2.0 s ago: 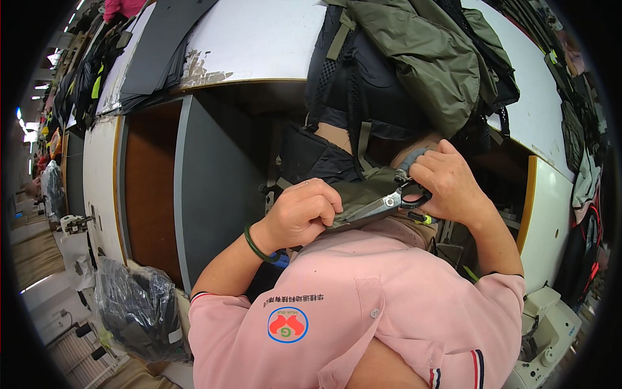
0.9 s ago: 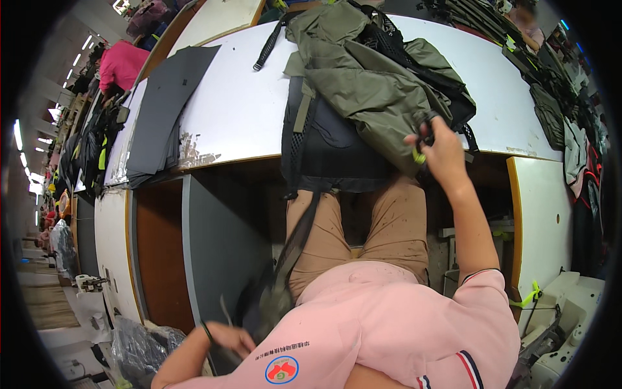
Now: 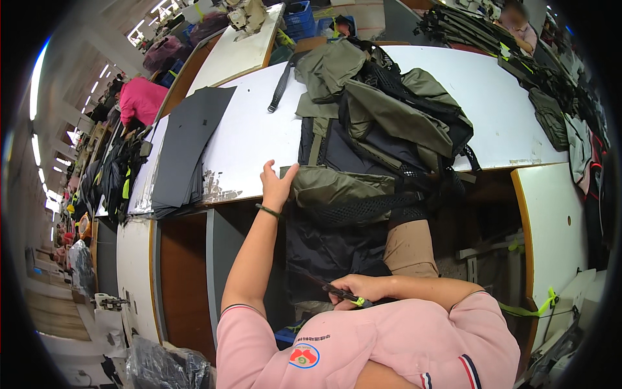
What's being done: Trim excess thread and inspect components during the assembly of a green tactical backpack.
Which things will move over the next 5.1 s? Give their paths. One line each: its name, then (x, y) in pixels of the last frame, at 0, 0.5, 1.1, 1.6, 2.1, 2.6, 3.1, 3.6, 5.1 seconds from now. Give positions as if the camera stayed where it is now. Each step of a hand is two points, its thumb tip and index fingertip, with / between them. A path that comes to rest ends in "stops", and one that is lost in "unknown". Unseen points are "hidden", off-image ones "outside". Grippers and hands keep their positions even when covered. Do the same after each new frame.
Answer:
large scissors with wrapped black handles: (340, 293) (372, 228) (451, 215) (469, 183) (439, 104) (457, 143) (435, 217) (423, 220) (413, 244)
olive and black backpack panel: (345, 199) (316, 203) (281, 234) (376, 235) (351, 184) (367, 223) (375, 250) (377, 256) (358, 260)
left hand: (292, 166)/(273, 162) (264, 177)/(259, 185) (387, 255)/(373, 245) (387, 175)/(394, 168) (299, 106)/(303, 99) (335, 203)/(343, 197) (361, 248)/(361, 245) (371, 261)/(371, 248) (384, 272)/(383, 261)
right hand: (337, 315)/(338, 304) (357, 252)/(368, 238) (409, 295)/(392, 212) (436, 211)/(439, 197) (409, 128)/(413, 107) (419, 180)/(424, 161) (413, 247)/(418, 237) (407, 246)/(417, 236) (432, 241)/(440, 229)

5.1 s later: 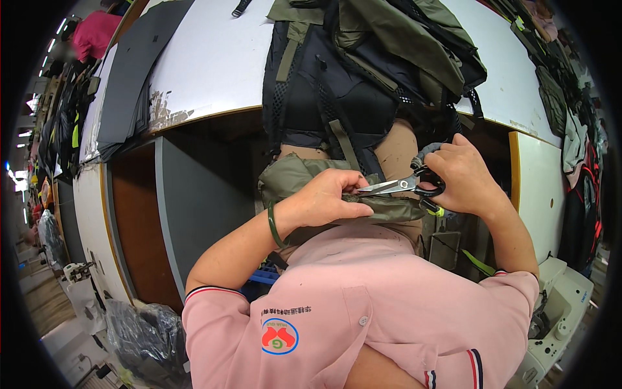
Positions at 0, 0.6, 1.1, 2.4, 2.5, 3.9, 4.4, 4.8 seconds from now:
large scissors with wrapped black handles: (405, 185) (409, 181) (438, 194) (434, 204) (438, 200) (414, 214) (405, 212) (406, 210)
olive and black backpack panel: (340, 202) (341, 203) (342, 177) (348, 183) (348, 183) (348, 187) (336, 182) (333, 184)
left hand: (368, 216)/(367, 201) (368, 216)/(366, 203) (347, 219)/(365, 216) (349, 224)/(368, 222) (349, 223)/(369, 221) (304, 208)/(303, 207) (344, 246)/(344, 216) (274, 162)/(279, 158)
right hand: (428, 185)/(440, 174) (430, 182)/(443, 176) (455, 198)/(465, 189) (452, 203)/(465, 194) (453, 200)/(467, 191) (419, 217)/(425, 207) (404, 219)/(413, 206) (404, 228)/(407, 211)

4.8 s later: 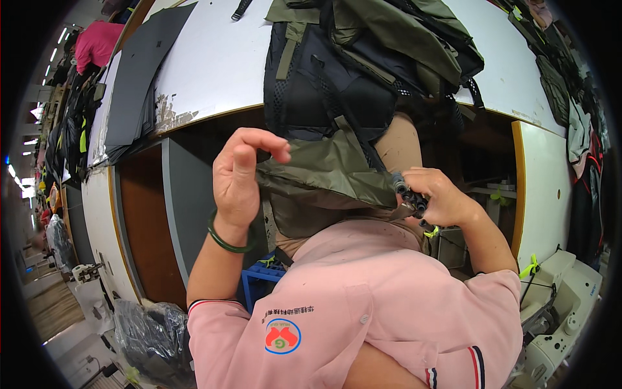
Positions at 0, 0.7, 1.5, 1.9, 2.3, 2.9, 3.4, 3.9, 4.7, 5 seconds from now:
large scissors with wrapped black handles: (407, 200) (417, 211) (391, 212) (391, 211) (398, 209) (392, 209) (398, 198) (385, 167) (403, 201) (401, 202)
olive and black backpack panel: (332, 177) (337, 180) (335, 182) (335, 181) (337, 181) (334, 182) (336, 177) (341, 189) (355, 192) (354, 192)
left hand: (269, 153)/(274, 151) (306, 201)/(309, 194) (318, 219)/(324, 222) (320, 217)/(325, 221) (317, 214)/(322, 221) (323, 218)/(321, 227) (322, 211)/(325, 211) (333, 217)/(345, 200) (335, 225)/(353, 208) (335, 226)/(353, 208)
right hand: (406, 219)/(407, 202) (416, 221)/(419, 205) (405, 225)/(425, 202) (407, 218)/(425, 201) (412, 220)/(432, 201) (410, 212)/(425, 198) (385, 225)/(407, 199) (374, 206)/(382, 197) (417, 232)/(431, 202) (413, 233)/(430, 205)

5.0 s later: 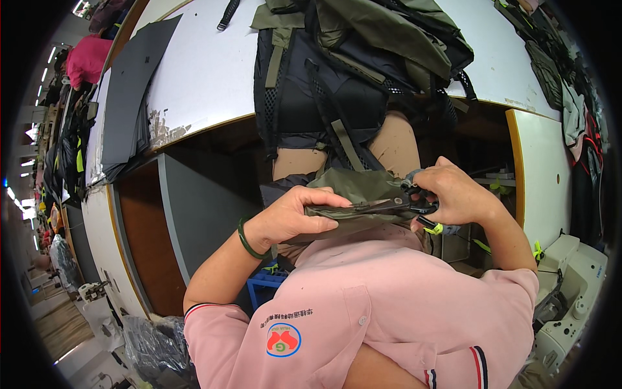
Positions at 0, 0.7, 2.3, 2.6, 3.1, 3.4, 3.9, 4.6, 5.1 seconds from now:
large scissors with wrapped black handles: (399, 201) (401, 202) (412, 185) (421, 180) (408, 182) (398, 199) (408, 164) (404, 151) (409, 179)
left hand: (335, 230)/(352, 211) (337, 231)/(353, 213) (338, 226)/(350, 212) (335, 231)/(342, 228) (340, 231)/(347, 228) (342, 227)/(346, 218) (336, 218)/(332, 200) (340, 210)/(342, 193) (321, 220)/(325, 220)
right hand: (414, 232)/(429, 202) (416, 229)/(434, 197) (422, 204)/(442, 179) (413, 212)/(427, 185) (377, 221)/(384, 209) (379, 225)/(386, 203) (380, 209)/(390, 191) (382, 198)/(387, 182) (384, 218)/(391, 197)

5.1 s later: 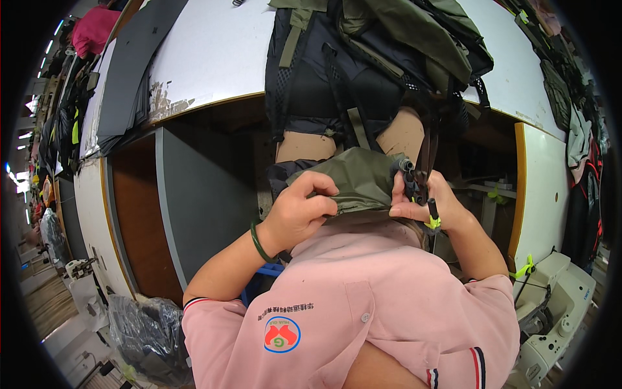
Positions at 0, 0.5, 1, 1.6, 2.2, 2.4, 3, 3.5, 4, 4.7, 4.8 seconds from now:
large scissors with wrapped black handles: (420, 177) (414, 192) (397, 196) (398, 188) (407, 101) (438, 50) (353, 170) (423, 139) (462, 114) (463, 150) (461, 155)
olive and black backpack panel: (356, 183) (355, 187) (356, 184) (355, 185) (247, 257) hidden hidden hidden hidden hidden hidden
olive and black backpack panel: (416, 29) (416, 29) (416, 29) (416, 29) (416, 29) (397, 12) (364, 73) (174, 184) (334, 251) (345, 204) (345, 200)
left hand: (324, 210)/(330, 211) (329, 211)/(316, 217) (333, 213)/(317, 217) (333, 211)/(320, 211) (255, 309)/(256, 305) (259, 288)/(258, 285) (318, 109)/(323, 97) (166, 231)/(128, 186) (318, 280)/(327, 235) (334, 174)/(341, 165) (330, 167)/(329, 162)
right hand: (390, 214)/(399, 194) (389, 226)/(401, 202) (417, 194)/(427, 180) (417, 189)/(427, 178) (397, 117)/(411, 105) (432, 58)/(444, 50) (342, 177)/(356, 160) (379, 171)/(395, 152) (416, 166)/(421, 132) (405, 179)/(423, 153) (404, 178)/(422, 154)

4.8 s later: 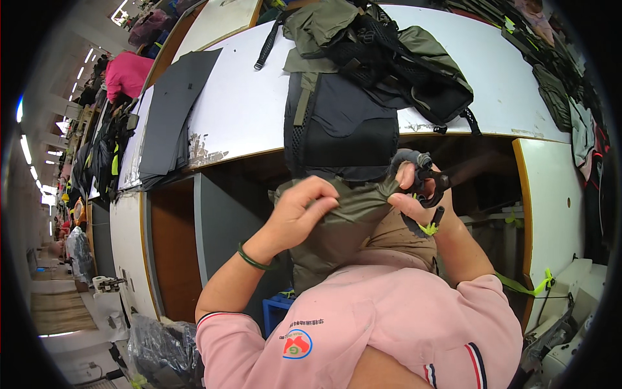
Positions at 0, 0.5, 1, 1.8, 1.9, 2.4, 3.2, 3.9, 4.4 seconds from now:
large scissors with wrapped black handles: (437, 181) (427, 173) (399, 181) (413, 188) (411, 189) (405, 192) (398, 196) (398, 214) (395, 220)
olive and black backpack panel: (338, 224) (334, 221) (329, 227) (328, 233) (328, 233) (331, 235) (329, 235) (334, 240) (335, 241)
left hand: (332, 203)/(332, 199) (346, 203)/(345, 206) (353, 229)/(350, 216) (344, 219)/(361, 208) (345, 221)/(363, 209) (345, 223)/(363, 213) (351, 235)/(343, 221) (358, 241)/(354, 233) (359, 243)/(354, 236)
right hand: (390, 207)/(404, 186) (394, 202)/(407, 176) (376, 210)/(386, 187) (428, 188)/(434, 166) (427, 186)/(432, 166) (421, 181)/(428, 169) (386, 229)/(389, 215) (410, 240)/(427, 207) (407, 243)/(425, 217)

